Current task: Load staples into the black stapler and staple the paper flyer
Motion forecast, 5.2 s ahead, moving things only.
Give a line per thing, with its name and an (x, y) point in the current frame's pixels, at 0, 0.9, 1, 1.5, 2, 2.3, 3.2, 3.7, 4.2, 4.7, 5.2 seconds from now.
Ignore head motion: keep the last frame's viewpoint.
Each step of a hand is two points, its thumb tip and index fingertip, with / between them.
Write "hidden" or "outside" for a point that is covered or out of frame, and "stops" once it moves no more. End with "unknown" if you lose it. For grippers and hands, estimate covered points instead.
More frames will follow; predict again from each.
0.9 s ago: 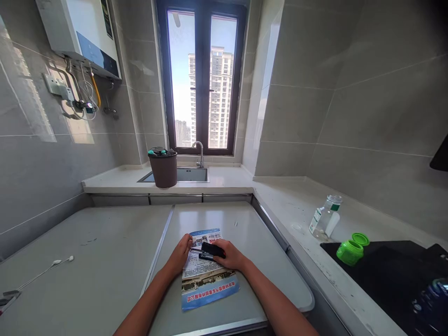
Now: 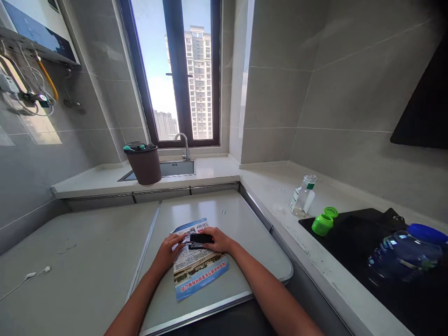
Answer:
black stapler: (202, 241) (202, 242) (201, 243) (208, 233) (202, 241) (202, 241) (216, 234) (222, 230) (216, 236) (213, 236) (212, 238)
printed paper flyer: (197, 258) (198, 260) (198, 261) (198, 259) (198, 260) (198, 260) (186, 252) stops
right hand: (203, 249)/(198, 235) (203, 249)/(197, 236) (203, 249)/(197, 235) (208, 234)/(207, 228) (203, 245)/(198, 236) (203, 244)/(200, 233) (217, 238)/(213, 230) (221, 233)/(218, 226) (214, 240)/(210, 234) (210, 240)/(203, 233) (211, 241)/(202, 237)

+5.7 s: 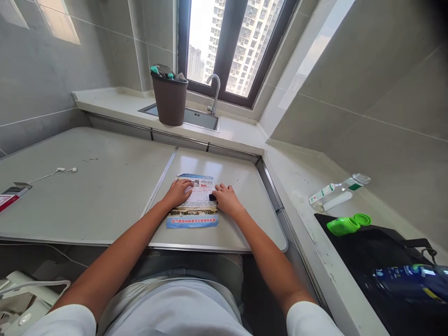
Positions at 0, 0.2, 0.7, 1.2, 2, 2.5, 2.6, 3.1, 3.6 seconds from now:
black stapler: (216, 197) (217, 194) (233, 183) (204, 190) (236, 199) stops
printed paper flyer: (193, 201) (195, 200) (195, 201) (200, 205) (232, 212) stops
left hand: (191, 190)/(194, 187) (191, 190)/(194, 186) (191, 190)/(194, 186) (182, 184)/(186, 180) (182, 191)/(180, 192) stops
right hand: (219, 198)/(214, 198) (219, 198)/(214, 194) (234, 187)/(236, 185) (207, 195)/(209, 190) (247, 181)/(246, 190) (243, 187)/(244, 194) (243, 187)/(245, 194) (242, 187)/(245, 194) (241, 190)/(241, 193)

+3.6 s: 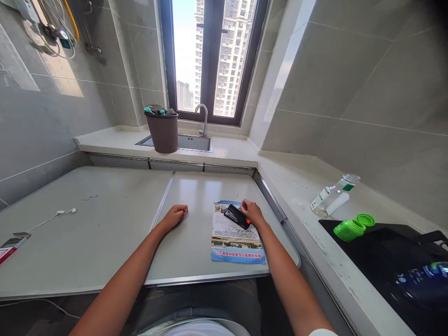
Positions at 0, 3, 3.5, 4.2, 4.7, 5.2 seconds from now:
black stapler: (237, 217) (237, 217) (237, 217) (209, 211) (217, 209) (212, 212)
printed paper flyer: (236, 231) (179, 233) (179, 233) (205, 227) (213, 228) (213, 227)
left hand: (182, 215)/(182, 217) (147, 206)/(147, 204) unknown
right hand: (241, 206)/(242, 209) (252, 197)/(251, 202) (212, 204)/(210, 209) (210, 217)/(210, 213) (217, 212)/(216, 207) (214, 215)/(212, 206)

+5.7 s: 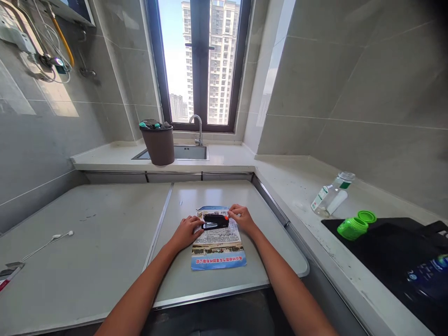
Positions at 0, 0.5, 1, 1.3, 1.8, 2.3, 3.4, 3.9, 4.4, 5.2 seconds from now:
black stapler: (215, 221) (215, 221) (214, 221) (214, 221) (214, 221) (214, 221) (221, 214) (217, 224) stops
left hand: (202, 229)/(204, 224) (202, 229)/(204, 225) (202, 230)/(203, 225) (201, 229)/(203, 225) (201, 229)/(202, 225) (202, 228)/(203, 225) (192, 214)/(195, 216) (194, 217)/(196, 213) (203, 246)/(203, 246) (194, 218)/(192, 228)
right hand: (227, 211)/(227, 218) (227, 213)/(227, 221) (226, 214)/(225, 221) (225, 213)/(224, 219) (224, 216)/(223, 220) (216, 226)/(214, 216) (223, 219)/(223, 212) (219, 227)/(219, 220) (206, 247)/(200, 244) (234, 207)/(231, 207)

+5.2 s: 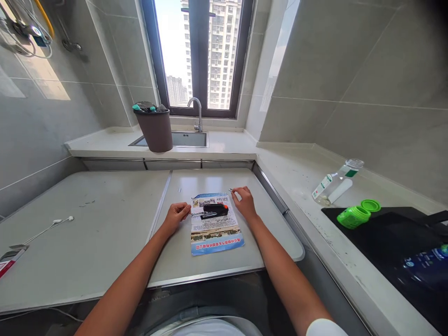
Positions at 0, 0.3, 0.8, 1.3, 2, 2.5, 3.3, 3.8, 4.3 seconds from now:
strip of staples: (232, 190) (240, 195) (238, 192) stops
left hand: (191, 205)/(190, 215) (185, 200)/(184, 211) (182, 192)/(183, 194) (182, 198)/(185, 200) (194, 208)/(194, 207) (195, 208)/(197, 207) (200, 215)/(202, 214) stops
right hand: (232, 194)/(230, 194) (242, 196)/(239, 196) (242, 197)/(239, 193) (241, 197)/(238, 195) (239, 197)/(235, 196) (239, 197)/(235, 197) (238, 198)/(234, 198) (238, 198)/(234, 199) (233, 197)/(230, 198)

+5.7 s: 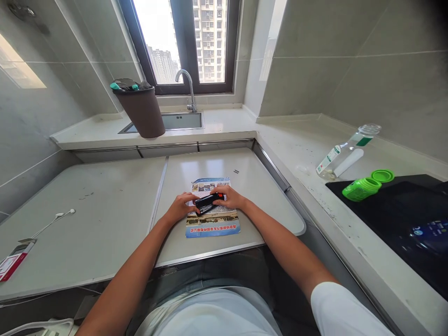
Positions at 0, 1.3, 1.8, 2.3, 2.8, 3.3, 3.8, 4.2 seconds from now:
black stapler: (208, 203) (230, 186) (224, 188) (224, 189) (223, 189) (222, 191) (220, 193) (237, 182)
printed paper flyer: (212, 210) (197, 197) (194, 198) (194, 199) stops
left hand: (201, 209)/(200, 202) (185, 195)/(188, 193) (196, 202)/(197, 192) (198, 205)/(200, 196) stops
right hand: (212, 204)/(210, 197) (229, 190)/(224, 181) (224, 189)/(216, 182) (224, 188)/(215, 184) (224, 189)/(214, 186) (224, 191)/(213, 187) (225, 193)/(213, 190) (241, 187)/(237, 177)

